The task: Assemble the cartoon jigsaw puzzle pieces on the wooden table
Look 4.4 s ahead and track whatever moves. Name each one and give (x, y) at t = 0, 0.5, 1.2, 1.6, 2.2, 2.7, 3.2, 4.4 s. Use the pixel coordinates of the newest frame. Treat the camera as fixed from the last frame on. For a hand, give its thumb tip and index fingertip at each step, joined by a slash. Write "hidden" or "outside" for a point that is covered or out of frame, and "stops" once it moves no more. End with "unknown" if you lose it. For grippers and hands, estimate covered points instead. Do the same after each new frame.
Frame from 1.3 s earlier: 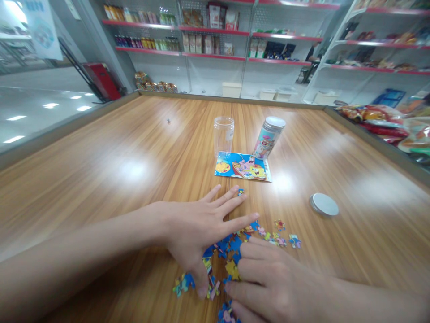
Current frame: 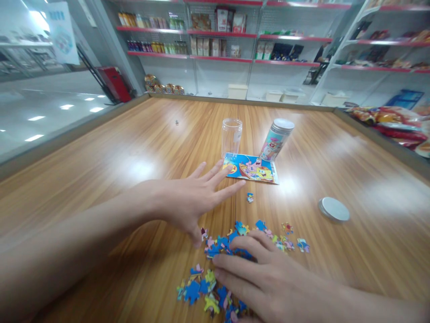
dark red and white puzzle piece: (204, 234) (209, 242) (236, 218) (247, 212) (249, 209) (250, 212) (250, 208) (250, 206)
pile of colorful puzzle pieces: (230, 267) (229, 269) (247, 263) stops
left hand: (201, 241)/(245, 183) (203, 237)/(228, 191) (239, 218)/(226, 206) (236, 203)/(251, 200) (233, 211)/(249, 213) (236, 209)/(252, 209) (235, 209)/(253, 209) (236, 209)/(256, 208)
right hand: outside/(220, 278) (230, 307)/(219, 248) (262, 211)/(249, 206) (251, 219)/(251, 218) (252, 212)/(254, 212) (254, 214)/(254, 212) (256, 211)/(254, 208) (255, 210)/(254, 207)

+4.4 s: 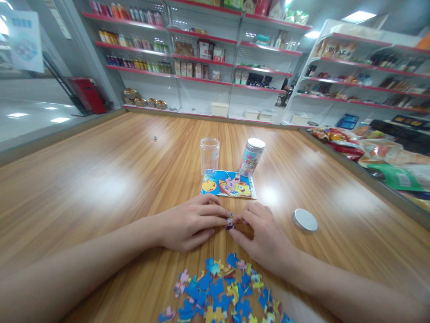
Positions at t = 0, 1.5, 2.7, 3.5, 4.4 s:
pile of colorful puzzle pieces: (226, 293) (226, 293) (225, 299) (215, 309) (208, 318)
left hand: (215, 230)/(235, 227) (215, 237)/(232, 225) (215, 269)/(238, 225) (180, 293)/(232, 212) (182, 302)/(233, 220)
right hand: (235, 228)/(234, 225) (251, 229)/(235, 224) (241, 259)/(221, 260) (238, 270)/(216, 270) (228, 301)/(200, 290)

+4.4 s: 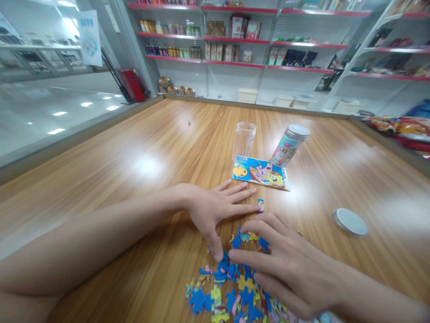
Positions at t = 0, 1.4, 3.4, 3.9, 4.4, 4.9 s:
pile of colorful puzzle pieces: (242, 283) (251, 298) (256, 294) (254, 292) (254, 294) (247, 289)
left hand: (216, 264)/(264, 206) (205, 266)/(262, 207) (235, 284)/(269, 278) (229, 290)/(270, 274) (222, 292)/(274, 276) (222, 282)/(275, 250)
right hand: (259, 275)/(234, 259) (275, 261)/(256, 253) (302, 277)/(330, 297) (299, 301)/(333, 309) (300, 318)/(293, 290) outside/(283, 322)

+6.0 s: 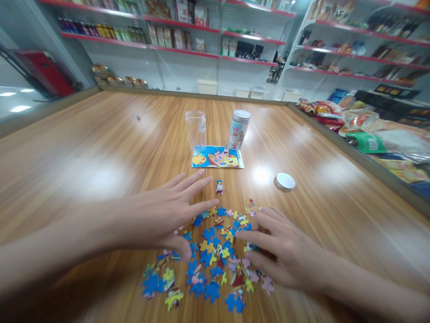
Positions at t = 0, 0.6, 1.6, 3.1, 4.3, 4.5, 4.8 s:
left hand: (193, 253)/(220, 205) (182, 245)/(211, 216) (197, 236)/(222, 210) (187, 292)/(235, 257) (187, 287)/(233, 256) (191, 283)/(235, 248) (191, 277)/(233, 242)
right hand: (250, 253)/(238, 240) (266, 215)/(255, 215) (266, 215)/(249, 209) (249, 263)/(233, 241) (244, 278)/(228, 251) (246, 278)/(229, 248) (248, 281)/(229, 252)

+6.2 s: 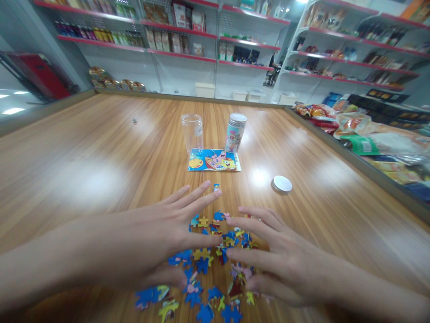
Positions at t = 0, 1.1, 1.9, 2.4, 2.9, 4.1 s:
pile of colorful puzzle pieces: (212, 266) (211, 265) (210, 266) (207, 253) stops
left hand: (186, 274)/(224, 241) (190, 283)/(231, 241) (192, 274)/(230, 229) (194, 191)/(206, 184) (201, 206)/(217, 198) (199, 206)/(219, 197)
right hand: (251, 287)/(231, 257) (248, 275)/(234, 247) (252, 279)/(235, 256) (246, 196)/(243, 198) (218, 199)/(216, 185) (219, 196)/(218, 185)

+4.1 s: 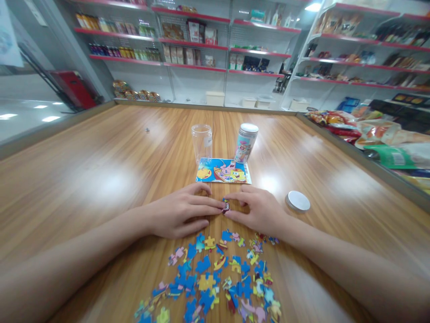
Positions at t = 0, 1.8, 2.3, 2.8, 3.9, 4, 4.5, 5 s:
pile of colorful puzzle pieces: (215, 280) (215, 280) (215, 280) (215, 280) (216, 291) (215, 290) (212, 292) (211, 289)
right hand: (228, 212)/(226, 199) (233, 206)/(230, 203) (233, 206)/(230, 202) (233, 216)/(228, 199) outside/(224, 213) outside/(224, 215) outside outside

